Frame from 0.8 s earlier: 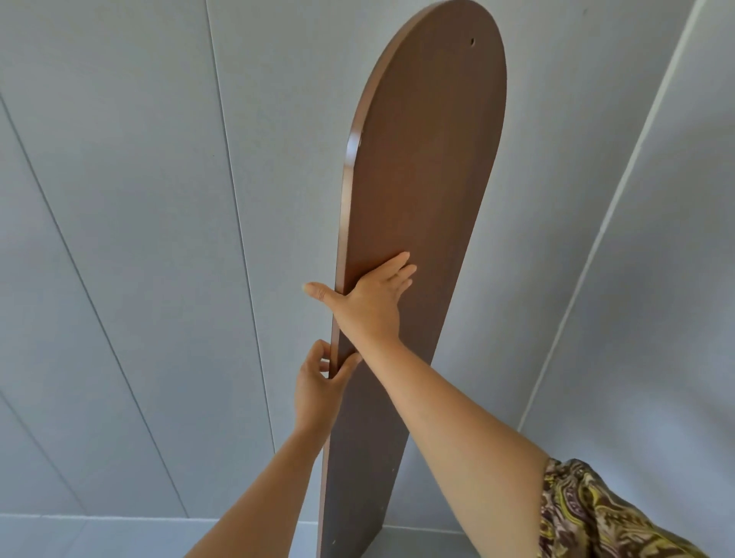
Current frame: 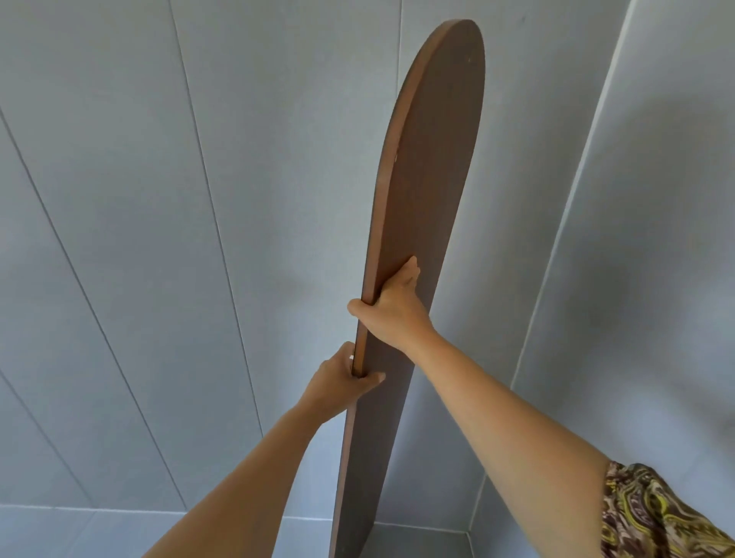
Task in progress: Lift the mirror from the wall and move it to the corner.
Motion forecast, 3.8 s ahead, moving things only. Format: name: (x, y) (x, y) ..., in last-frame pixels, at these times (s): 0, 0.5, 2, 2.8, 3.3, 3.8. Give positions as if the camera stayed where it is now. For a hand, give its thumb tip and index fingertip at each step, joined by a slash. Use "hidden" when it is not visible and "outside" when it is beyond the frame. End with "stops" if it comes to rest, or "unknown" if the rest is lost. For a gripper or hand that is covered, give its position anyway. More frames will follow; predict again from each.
tall arched wooden-backed mirror: (400, 282) (461, 296) (567, 312) (564, 305) (565, 301) (556, 309)
left hand: (383, 369)/(367, 359) (455, 383)/(432, 362) (586, 378)/(557, 370) (585, 373)/(557, 359) (586, 373)/(558, 357) (579, 375)/(561, 361)
right hand: (347, 301)/(412, 253) (446, 311)/(451, 267) (578, 344)/(570, 336) (578, 330)/(590, 325) (579, 327)/(581, 325) (582, 331)/(600, 336)

